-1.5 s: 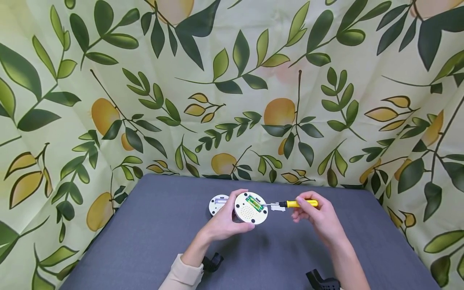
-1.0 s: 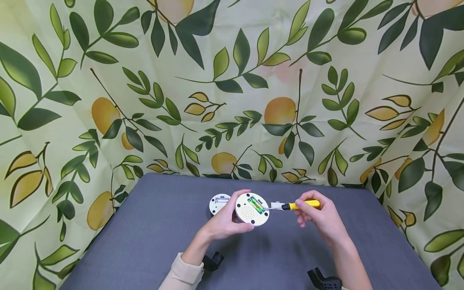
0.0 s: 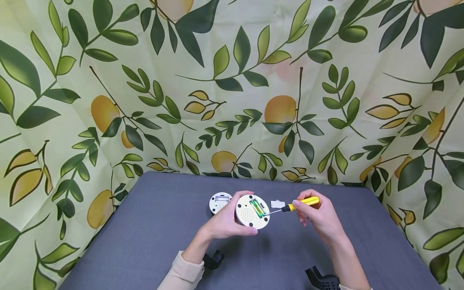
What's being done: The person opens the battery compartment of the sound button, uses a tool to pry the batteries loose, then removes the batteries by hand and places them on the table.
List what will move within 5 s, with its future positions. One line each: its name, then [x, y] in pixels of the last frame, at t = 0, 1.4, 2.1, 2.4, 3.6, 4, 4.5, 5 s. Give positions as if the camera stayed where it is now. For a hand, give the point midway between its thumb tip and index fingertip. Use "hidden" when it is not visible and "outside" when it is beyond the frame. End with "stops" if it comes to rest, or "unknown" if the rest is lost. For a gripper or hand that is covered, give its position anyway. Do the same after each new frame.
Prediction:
round white sound button: [252, 212] [247, 207] [249, 209] [252, 211] [260, 221] [260, 221] [262, 226] [263, 229]
green battery: [258, 208] [254, 202] [257, 205] [260, 207] [268, 218] [268, 218] [270, 223] [272, 226]
green battery: [256, 209] [251, 204] [254, 206] [257, 209] [264, 220] [265, 220] [266, 224] [268, 228]
left hand: [258, 214] [252, 208] [255, 210] [257, 213] [265, 224] [265, 224] [266, 227] [268, 231]

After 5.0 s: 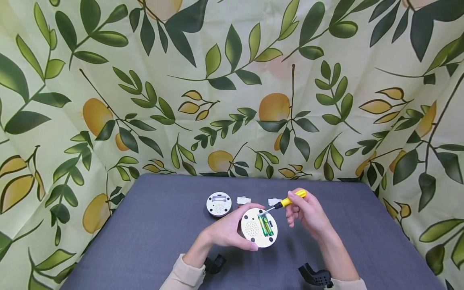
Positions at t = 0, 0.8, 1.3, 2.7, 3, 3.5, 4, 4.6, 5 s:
round white sound button: [259, 228] [258, 227] [255, 222] [251, 218] stops
yellow-handled screwdriver: [287, 201] [285, 201] [287, 200] [303, 208] [315, 207] [336, 208] [346, 215] stops
green battery: [268, 225] [265, 223] [263, 218] [258, 213] stops
green battery: [264, 226] [262, 225] [258, 220] [255, 215] stops
left hand: [264, 230] [263, 228] [259, 224] [255, 219] stops
right hand: [292, 199] [287, 198] [290, 195] [307, 208] [319, 208] [343, 210] [355, 217] [356, 216] [344, 206]

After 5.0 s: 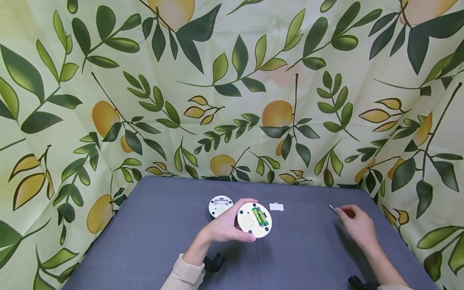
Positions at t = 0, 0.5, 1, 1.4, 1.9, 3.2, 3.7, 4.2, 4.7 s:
right hand: [344, 211] [321, 208] [305, 208] [290, 210] [270, 219] [268, 222] [267, 223] [267, 223] [273, 216]

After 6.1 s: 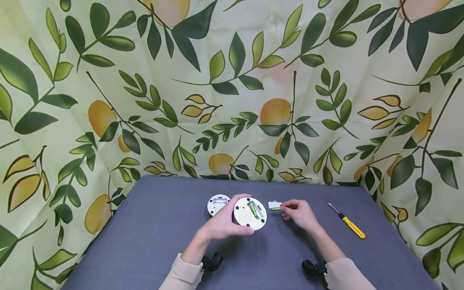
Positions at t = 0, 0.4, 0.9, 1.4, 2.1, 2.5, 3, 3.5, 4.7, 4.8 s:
green battery: [253, 210] [253, 210] [253, 211] [253, 211] [254, 212] [255, 212] [256, 213] [259, 211] [274, 208] [275, 208]
right hand: [284, 210] [284, 212] [284, 211] [284, 202] [267, 201] [258, 205] [257, 209] [264, 209] [283, 210] [284, 210]

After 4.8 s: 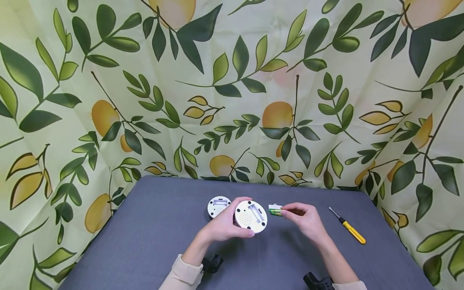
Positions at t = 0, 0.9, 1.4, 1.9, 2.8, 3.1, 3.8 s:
round white sound button: [251, 217] [251, 218] [251, 217] [251, 217] [252, 214] [253, 210] [264, 210]
right hand: [284, 213] [286, 219] [285, 220] [285, 220] [280, 215] [272, 216] [275, 215]

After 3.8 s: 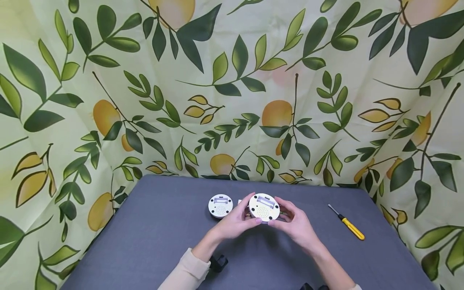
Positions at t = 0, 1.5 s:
round white sound button: [264, 208] [299, 212]
left hand: [261, 207] [298, 216]
right hand: [275, 212] [312, 213]

